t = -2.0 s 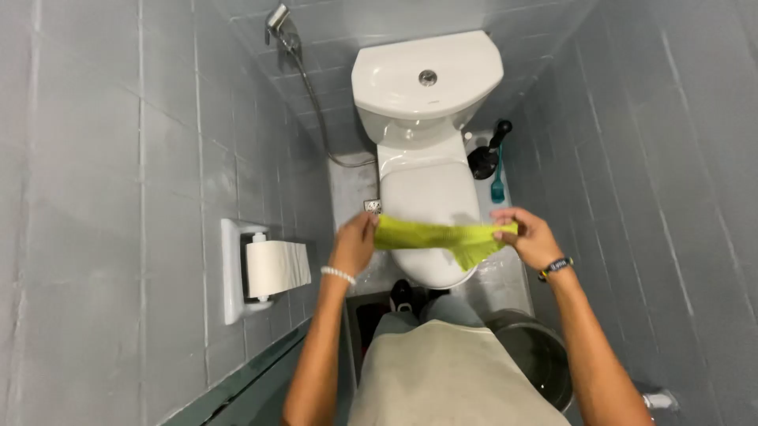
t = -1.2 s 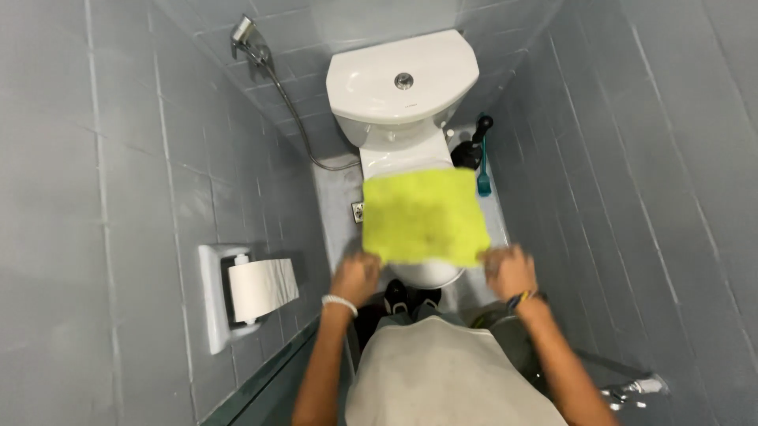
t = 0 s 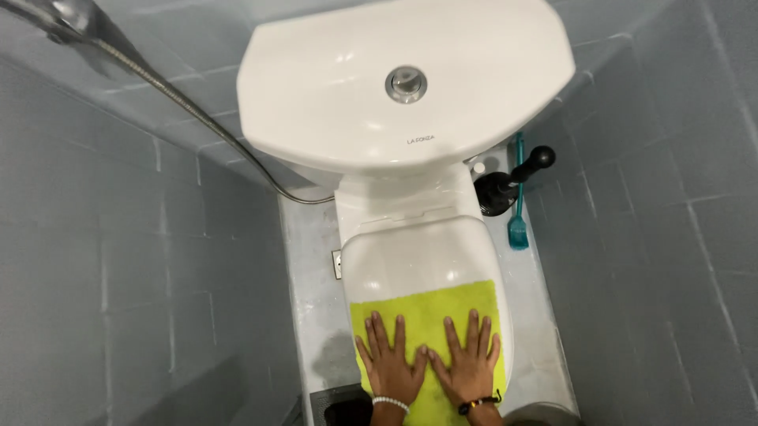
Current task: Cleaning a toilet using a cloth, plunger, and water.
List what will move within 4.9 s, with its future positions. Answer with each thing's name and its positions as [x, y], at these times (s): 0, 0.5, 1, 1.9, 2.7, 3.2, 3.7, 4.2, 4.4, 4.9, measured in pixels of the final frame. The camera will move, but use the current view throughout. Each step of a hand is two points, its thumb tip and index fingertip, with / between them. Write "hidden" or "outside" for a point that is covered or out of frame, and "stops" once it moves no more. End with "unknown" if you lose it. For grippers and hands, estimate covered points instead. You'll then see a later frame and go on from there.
yellow-green cloth: [428, 350] [419, 284] [434, 303] [394, 288] [433, 384] [427, 421] outside outside outside outside
left hand: [423, 348]/[397, 318] [410, 256]/[386, 231] [448, 282]/[426, 250] [370, 262]/[338, 242] [434, 405]/[427, 390] unknown
right hand: [432, 352]/[449, 318] [417, 261]/[429, 232] [457, 297]/[473, 269] [380, 266]/[385, 234] [444, 410]/[447, 380] unknown

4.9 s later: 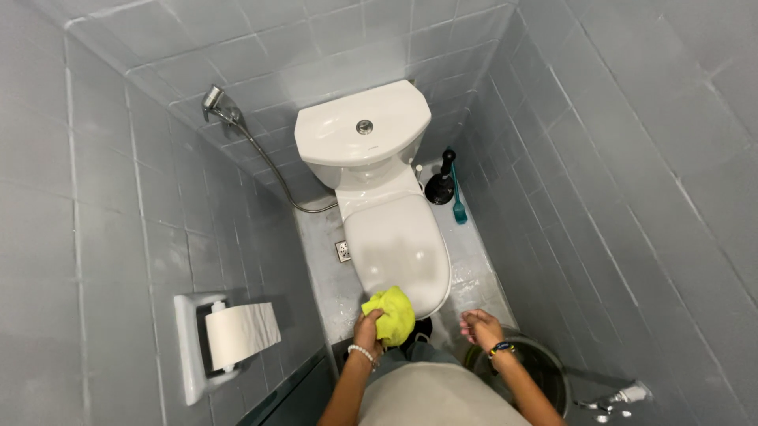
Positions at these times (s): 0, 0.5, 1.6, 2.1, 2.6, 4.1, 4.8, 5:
yellow-green cloth: [391, 316] [378, 305] [360, 105] stops
black plunger: [442, 181] [442, 181] [442, 181] [438, 173] [452, 199] [492, 242] [437, 244] [405, 253]
white toilet lid: [397, 253] [397, 253] [397, 253] [397, 253] [388, 254] [368, 178] [375, 183] [375, 183]
left hand: [381, 310]/[381, 299] [367, 299]/[373, 294] [361, 230]/[354, 243] unknown
right hand: [466, 314]/[462, 315] [496, 384]/[499, 385] [482, 215]/[480, 218] [438, 158]/[441, 141] [464, 191]/[466, 185] [522, 238]/[528, 230] [459, 237]/[465, 224] [417, 251]/[420, 238]

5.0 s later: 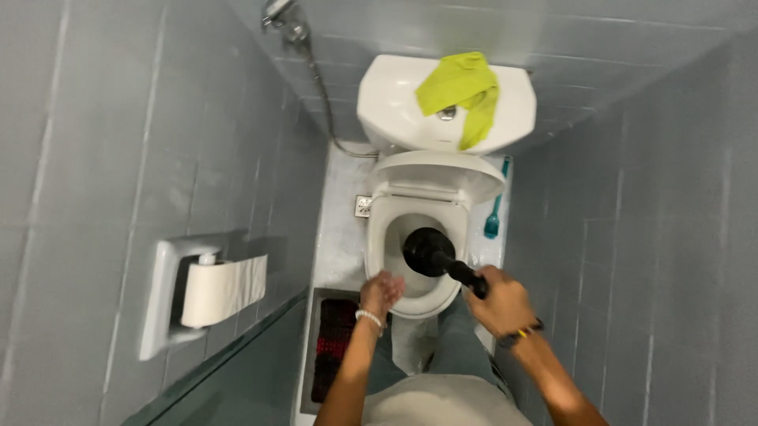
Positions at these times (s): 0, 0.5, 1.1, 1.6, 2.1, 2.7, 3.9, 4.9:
black plunger: [445, 262] [412, 235] [410, 230] [405, 217] [409, 217] [400, 213] [400, 209] [407, 216]
left hand: [384, 271]/[392, 274] [387, 298]/[392, 298] [434, 252]/[427, 258] [426, 226]/[415, 230] [448, 219]/[428, 222] [434, 211]/[418, 216] [430, 213]/[418, 216] [422, 213]/[410, 216]
right hand: [471, 290]/[479, 275] [423, 251]/[426, 237] [423, 253]/[430, 241] [416, 227]/[425, 219] [430, 223]/[438, 219] [424, 217]/[431, 211] [422, 219]/[429, 215] [434, 244]/[440, 243]

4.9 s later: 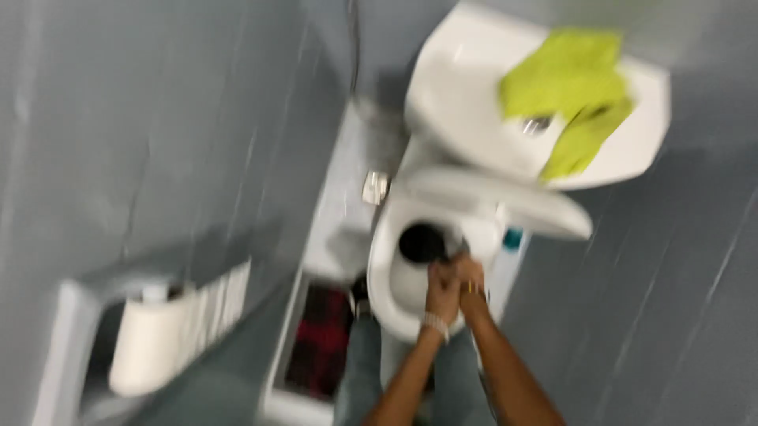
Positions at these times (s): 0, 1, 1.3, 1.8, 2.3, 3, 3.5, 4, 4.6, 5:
black plunger: [432, 248] [501, 307] [561, 397] outside outside outside [571, 406] [484, 369] [477, 369] [534, 414]
left hand: [460, 265]/[441, 256] [508, 382]/[472, 335] [426, 380]/[416, 375] [410, 378]/[404, 377] outside outside outside [404, 403]/[392, 376] [383, 394]/[372, 374] [391, 387]/[379, 367]
right hand: [452, 279]/[458, 276] [549, 377]/[561, 367] outside outside outside [501, 413]/[487, 417] outside outside outside/[525, 421] outside

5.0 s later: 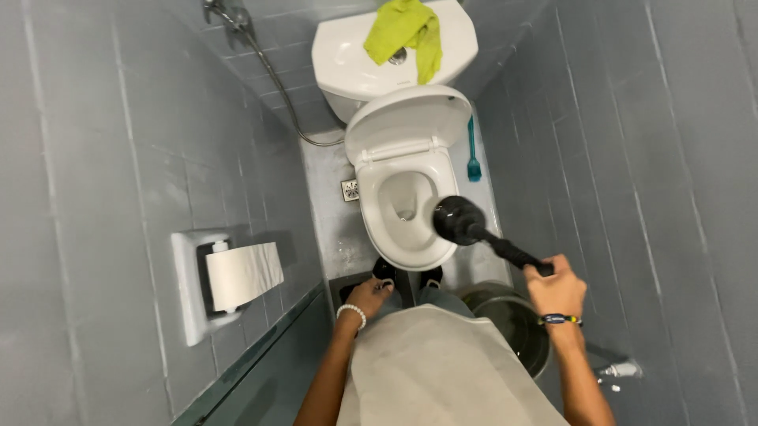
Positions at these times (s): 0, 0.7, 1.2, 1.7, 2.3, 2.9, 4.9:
black plunger: [486, 237] [474, 241] [304, 212] [309, 162] [306, 154] [312, 141] hidden
left hand: [391, 287]/[381, 284] [393, 296]/[382, 291] [364, 302]/[363, 303] [305, 155]/[297, 161] [321, 149]/[308, 152] [316, 140]/[309, 143] [391, 258]/[388, 254]
right hand: [529, 267]/[544, 264] [500, 251]/[513, 243] [321, 217]/[325, 208] [317, 180]/[322, 170] [324, 170]/[327, 166] [322, 167]/[323, 166] unknown

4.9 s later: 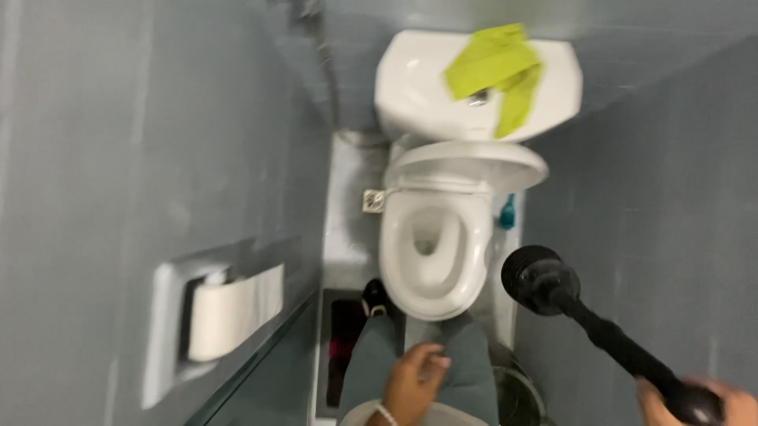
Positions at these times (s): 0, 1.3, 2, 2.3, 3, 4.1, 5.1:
white toilet lid: [465, 166] [465, 166] [465, 166] [465, 166] [465, 166] [459, 187] [453, 199]
left hand: [448, 362]/[442, 350] [493, 251]/[488, 246] [502, 286]/[498, 280] [463, 315]/[458, 308] [451, 206]/[444, 176] [458, 261]/[478, 242] [453, 280]/[471, 261]

